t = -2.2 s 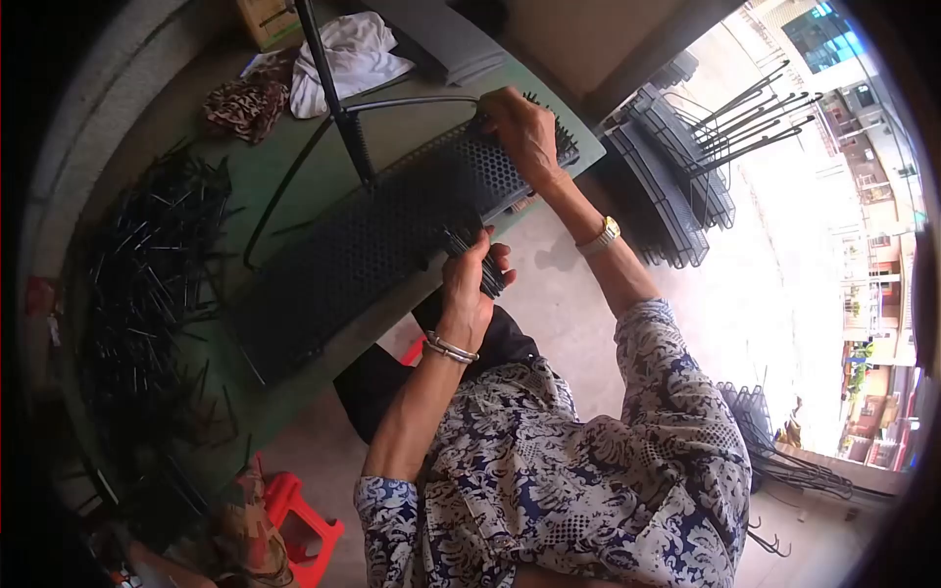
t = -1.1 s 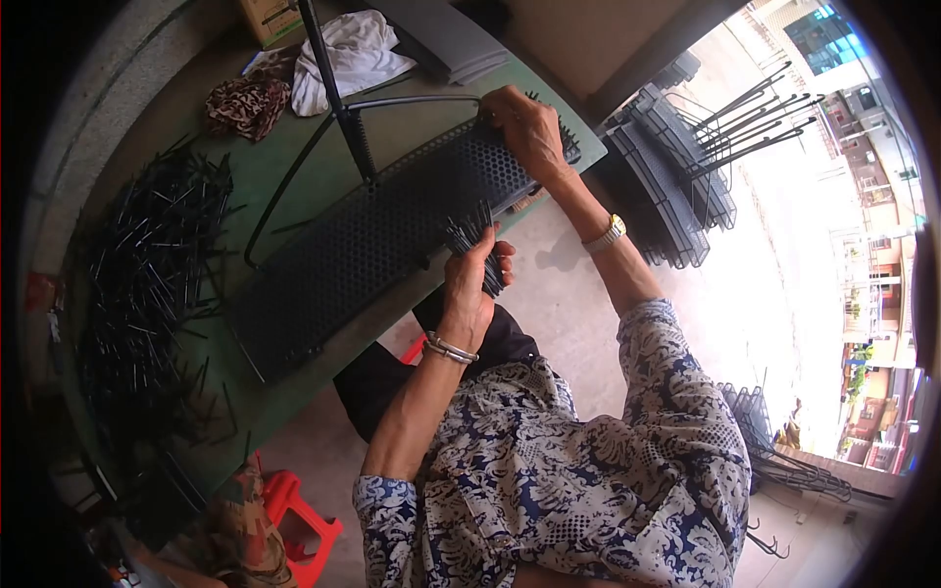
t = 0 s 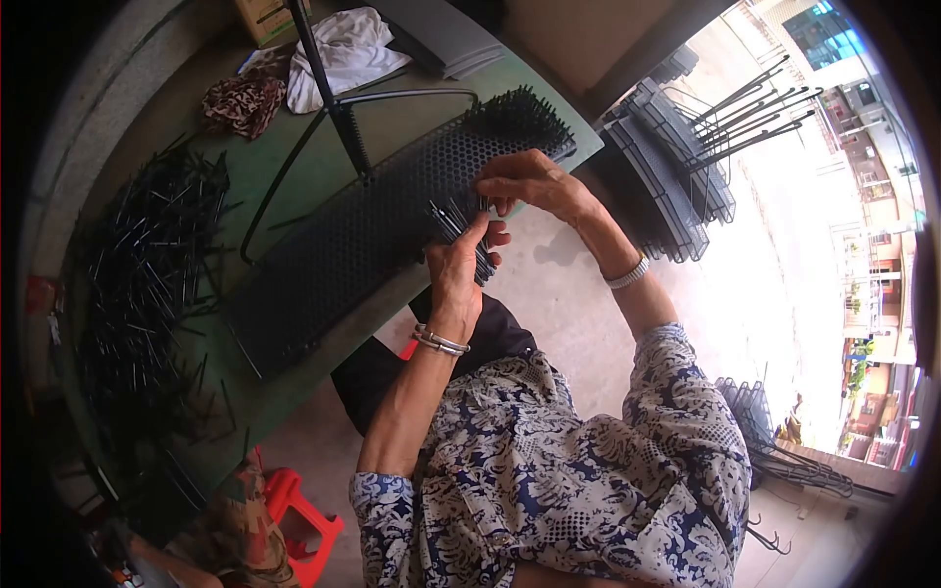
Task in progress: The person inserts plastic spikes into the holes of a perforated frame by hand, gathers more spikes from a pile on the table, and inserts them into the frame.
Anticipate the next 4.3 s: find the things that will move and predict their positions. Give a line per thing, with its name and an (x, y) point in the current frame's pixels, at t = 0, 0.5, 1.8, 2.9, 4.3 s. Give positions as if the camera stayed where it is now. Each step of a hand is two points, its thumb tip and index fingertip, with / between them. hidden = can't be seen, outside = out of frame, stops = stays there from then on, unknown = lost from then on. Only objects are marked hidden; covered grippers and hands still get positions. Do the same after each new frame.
right hand: (484, 188)/(481, 190) (487, 182)/(481, 185) (495, 99)/(489, 100) (489, 186)/(483, 188) (509, 113)/(504, 106)

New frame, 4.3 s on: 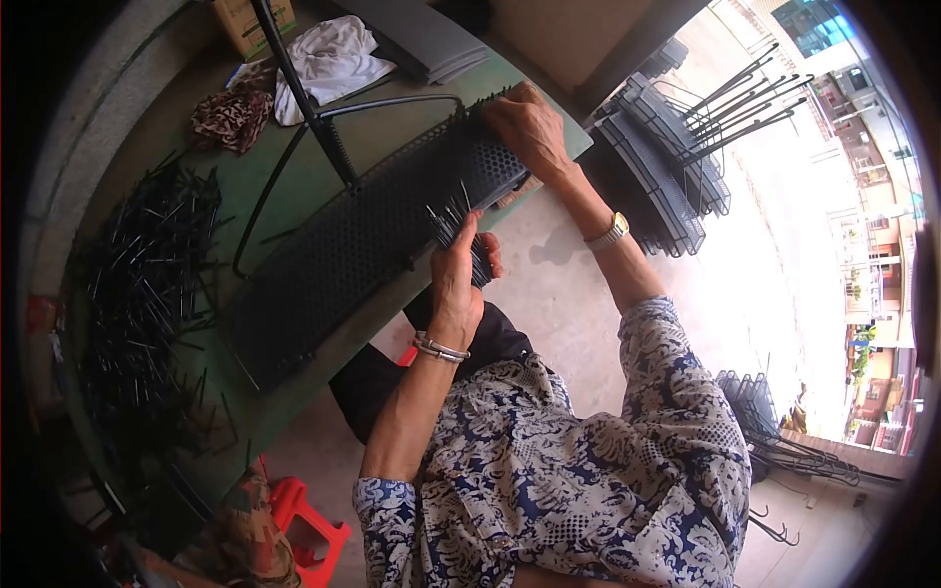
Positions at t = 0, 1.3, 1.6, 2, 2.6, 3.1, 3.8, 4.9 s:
left hand: (471, 213)/(482, 215) (487, 215)/(493, 215) (484, 214)/(491, 213) (492, 223)/(497, 228) (482, 222)/(493, 220) (476, 225)/(486, 222) (473, 217)/(484, 222) (498, 223)/(503, 229)
right hand: (492, 116)/(486, 109) (487, 195)/(485, 202) (493, 190)/(487, 198) (495, 196)/(487, 199) (548, 114)/(545, 111) (548, 117)/(546, 117) (529, 123)/(526, 119) (497, 199)/(489, 199)

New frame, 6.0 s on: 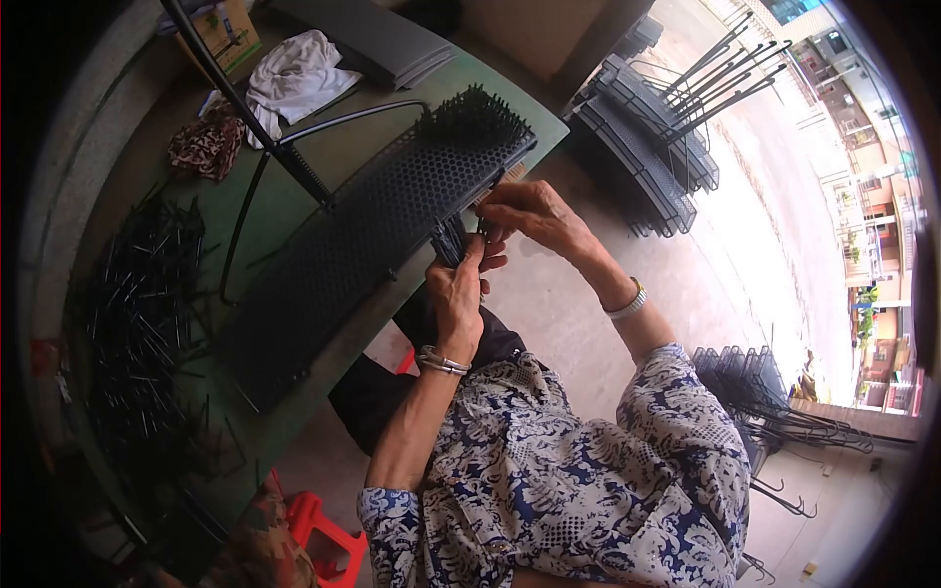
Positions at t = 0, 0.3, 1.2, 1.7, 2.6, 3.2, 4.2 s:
left hand: (480, 232)/(489, 242) (459, 223)/(467, 225) (460, 224)/(468, 229) (460, 227)/(467, 240) (467, 228)/(473, 236) (470, 228)/(479, 241) (445, 227)/(457, 224)
right hand: (488, 207)/(481, 213) (542, 139)/(534, 140) (514, 126)/(504, 120) (507, 127)/(504, 120) (468, 205)/(461, 204) (472, 196)/(468, 202) (450, 100)/(448, 97)

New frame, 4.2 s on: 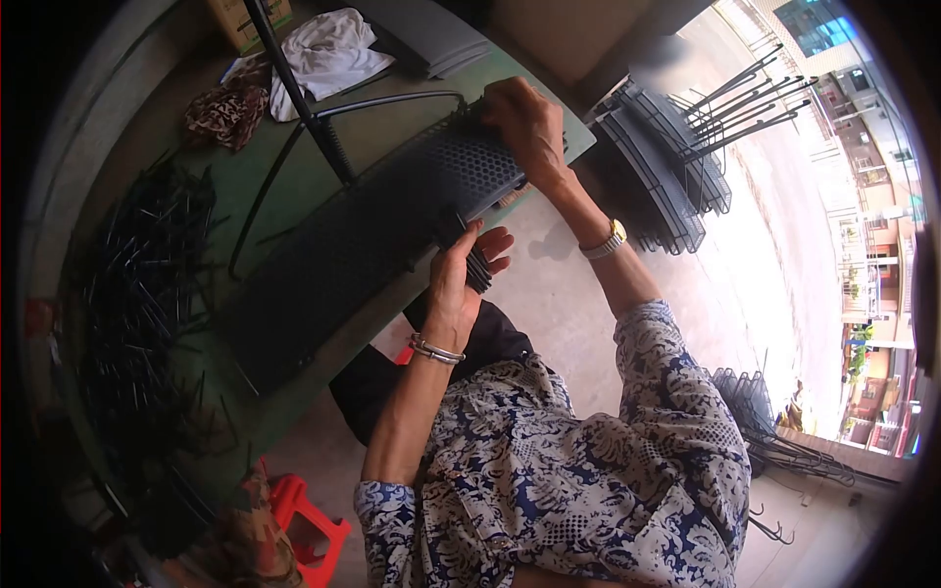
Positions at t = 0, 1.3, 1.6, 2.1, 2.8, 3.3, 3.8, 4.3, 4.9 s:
bundle of black plastic spikes: (466, 251) (454, 244) (448, 244) (447, 244) (447, 244) (468, 255) stops
right hand: (493, 98)/(492, 94) (456, 111)/(456, 106) (467, 117)/(471, 112) (467, 194)/(465, 195) (476, 194)/(470, 198) (504, 108)/(503, 103) (503, 105)/(502, 102) (501, 101)/(498, 102) (486, 111)/(492, 111)

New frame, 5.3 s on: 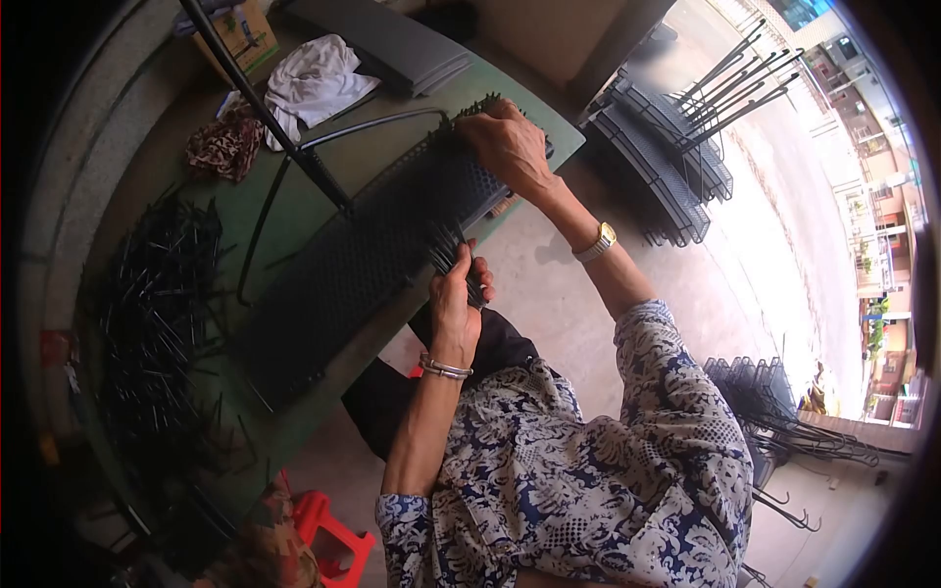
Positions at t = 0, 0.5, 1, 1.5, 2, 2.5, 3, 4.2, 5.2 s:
few black plastic spikes: hidden hidden (466, 228) (480, 223) (500, 145) hidden hidden hidden hidden
right hand: (471, 132)/(465, 128) (471, 135)/(467, 127) (461, 210)/(471, 216) (493, 180)/(487, 188) (503, 124)/(500, 120) (489, 135)/(482, 120) (464, 193)/(463, 181) (477, 198)/(469, 212) (524, 132)/(523, 132)

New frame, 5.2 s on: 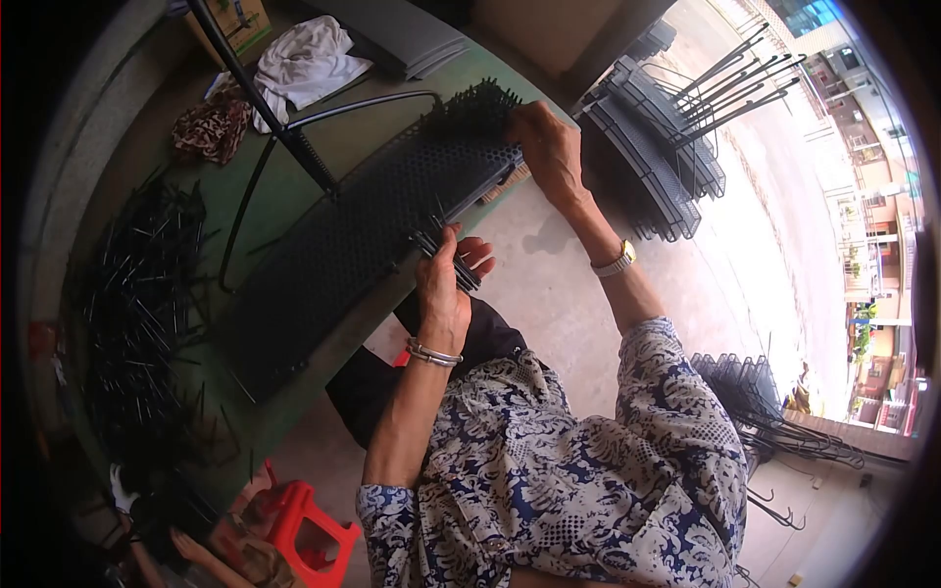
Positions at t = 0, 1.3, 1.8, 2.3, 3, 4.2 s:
bundle of black plastic spikes: (447, 253) (445, 249) (425, 247) (420, 248) (443, 253) (432, 253)
left hand: (448, 226)/(460, 225) (465, 227)/(480, 229) (444, 222)/(462, 227) (437, 227)/(456, 229) (448, 228)/(462, 223) (439, 226)/(453, 230)
right hand: (520, 117)/(519, 117) (464, 206)/(460, 207) (446, 190)/(440, 199) (438, 194)/(433, 199) (442, 100)/(441, 97) (431, 114)/(426, 110)

